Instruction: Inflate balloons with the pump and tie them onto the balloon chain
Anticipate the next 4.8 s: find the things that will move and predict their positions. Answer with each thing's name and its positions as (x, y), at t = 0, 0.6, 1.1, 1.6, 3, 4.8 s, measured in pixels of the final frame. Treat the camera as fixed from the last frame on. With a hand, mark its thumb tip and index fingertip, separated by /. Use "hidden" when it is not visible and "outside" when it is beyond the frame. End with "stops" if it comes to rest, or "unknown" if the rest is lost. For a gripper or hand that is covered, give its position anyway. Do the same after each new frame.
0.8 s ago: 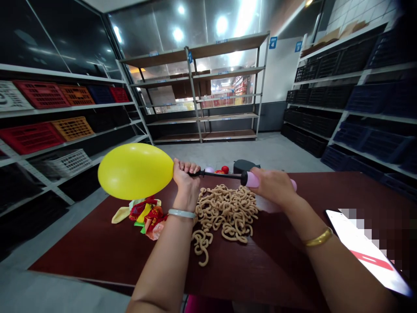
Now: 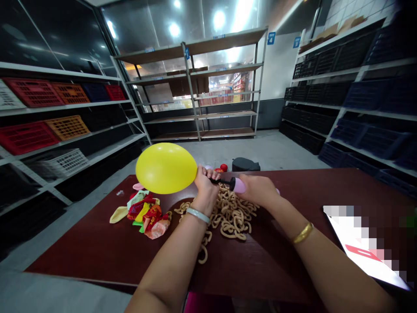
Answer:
yellow balloon: (166, 168) (159, 170) (167, 170) (146, 170) (169, 172) (259, 141)
pink and black hand pump: (242, 185) (253, 178) (246, 183) (252, 178) (250, 183) (289, 203)
left hand: (201, 162)/(204, 174) (197, 162)/(199, 172) (202, 163)/(204, 174) (186, 158)/(194, 170) (208, 164)/(215, 176) (254, 182)/(253, 196)
right hand: (238, 189)/(242, 183) (248, 182)/(253, 174) (242, 187)/(244, 178) (247, 180)/(251, 173) (241, 188)/(244, 176) unknown

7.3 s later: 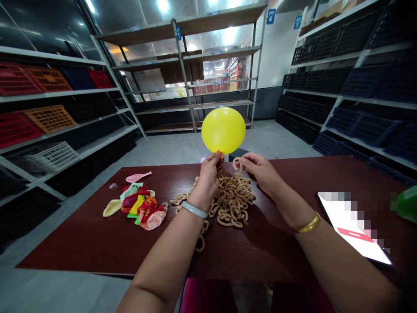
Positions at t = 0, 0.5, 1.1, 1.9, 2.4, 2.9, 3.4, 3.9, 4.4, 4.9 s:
yellow balloon: (223, 130) (240, 137) (245, 143) (263, 127) (241, 142) (243, 137) (234, 137) (236, 133) stops
tan plastic chain link: (237, 164) (235, 164) (237, 164) (241, 165) (236, 163) (236, 164) (241, 162) (247, 160) stops
left hand: (223, 152)/(221, 157) (235, 157)/(234, 164) (245, 168)/(243, 173) (245, 166)/(242, 166) (229, 155)/(228, 165) (236, 163)/(238, 165) (238, 161)/(238, 169) stops
right hand: (241, 160)/(239, 162) (237, 167)/(236, 168) (240, 161)/(236, 154) (238, 169)/(237, 168) (238, 164)/(237, 165) (239, 166)/(233, 163) (241, 162)/(241, 161) (246, 159)/(246, 160) (245, 159)/(244, 158) (251, 160)/(246, 158)

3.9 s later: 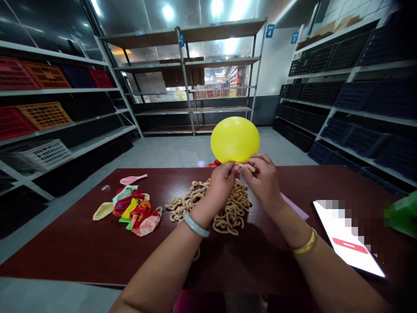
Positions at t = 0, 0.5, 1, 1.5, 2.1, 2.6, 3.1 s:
right hand: (244, 166)/(245, 166) (244, 166)/(242, 165) (249, 167)/(244, 164) (244, 170)/(242, 167) (242, 169)/(240, 165) (253, 164)/(252, 163) (243, 165)/(242, 167)

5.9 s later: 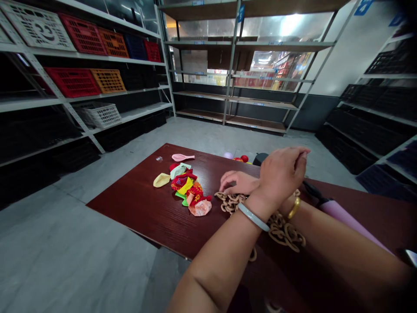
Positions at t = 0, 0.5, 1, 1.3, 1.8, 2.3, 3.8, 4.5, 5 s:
pink and black hand pump: (342, 217) (342, 217) hidden hidden hidden (326, 202) (308, 194) (307, 194) (311, 193)
red balloon with gold pattern: (195, 193) (225, 174) (261, 150) (275, 160) (286, 166) (278, 157) (274, 160) (268, 158) (272, 158)
left hand: (308, 155)/(313, 152) (301, 150)/(309, 146) (291, 149)/(300, 172) (282, 154)/(298, 162) (285, 158)/(299, 159) (280, 158)/(284, 158) (294, 159)/(296, 159) (290, 155)/(291, 153) (298, 160)/(302, 165)

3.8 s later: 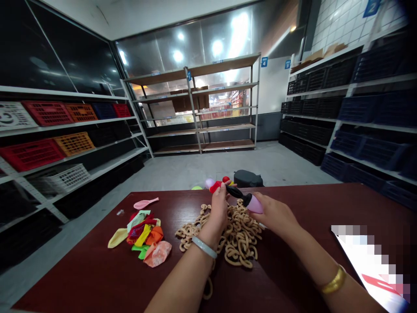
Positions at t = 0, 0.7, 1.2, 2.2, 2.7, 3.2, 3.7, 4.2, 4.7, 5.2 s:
pink and black hand pump: (257, 205) (255, 206) (258, 203) (259, 202) (257, 204) (253, 206) (252, 206) (245, 212) (244, 213) (242, 214)
red balloon with gold pattern: (216, 186) (208, 187) (212, 185) (215, 180) (216, 178) (210, 184) (211, 187) (201, 197) (160, 185) (194, 189)
left hand: (225, 182)/(231, 180) (219, 180)/(222, 178) (227, 182)/(233, 185) (228, 183)/(230, 182) (230, 184)/(227, 173) (224, 181)/(223, 174) (227, 184)/(230, 177) (217, 181)/(220, 196) (186, 174)/(185, 187) (214, 181)/(221, 199)
right hand: (252, 211)/(251, 198) (249, 211)/(249, 196) (251, 209)/(251, 193) (251, 207)/(252, 191) (249, 209)/(250, 194) (247, 212)/(248, 196) (246, 210)/(247, 194) (242, 216)/(241, 199) (245, 217)/(243, 201) (239, 219)/(241, 205)

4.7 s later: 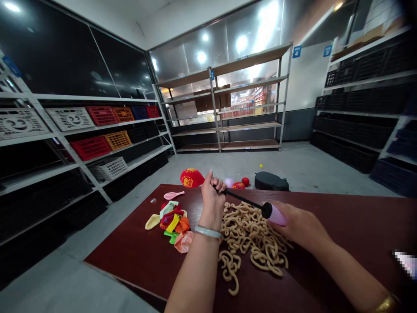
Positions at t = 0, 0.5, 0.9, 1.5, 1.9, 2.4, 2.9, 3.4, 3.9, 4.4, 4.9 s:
pink and black hand pump: (277, 215) (275, 216) (280, 213) (279, 216) (280, 214) (280, 215) (278, 214) (289, 211) (280, 213) (285, 213) (282, 214)
red balloon with gold pattern: (192, 178) (224, 185) (203, 177) (224, 184) (201, 178) (214, 180) (212, 179) (204, 179) (216, 180) (196, 176) (223, 184)
left hand: (214, 170)/(213, 183) (242, 179)/(249, 198) (225, 172)/(226, 188) (249, 181)/(252, 199) (225, 174)/(225, 188) (240, 179)/(242, 194) (237, 177)/(239, 193) (230, 175)/(234, 191) (243, 178)/(246, 196) (225, 173)/(227, 189) (253, 183)/(257, 201)
right hand: (273, 220)/(271, 202) (267, 221)/(269, 206) (272, 218)/(273, 202) (271, 220)/(272, 204) (274, 219)/(273, 203) (274, 220)/(275, 204) (272, 219)/(272, 201) (281, 215)/(281, 199) (272, 218)/(275, 205) (278, 218)/(280, 202) (274, 218)/(273, 201)

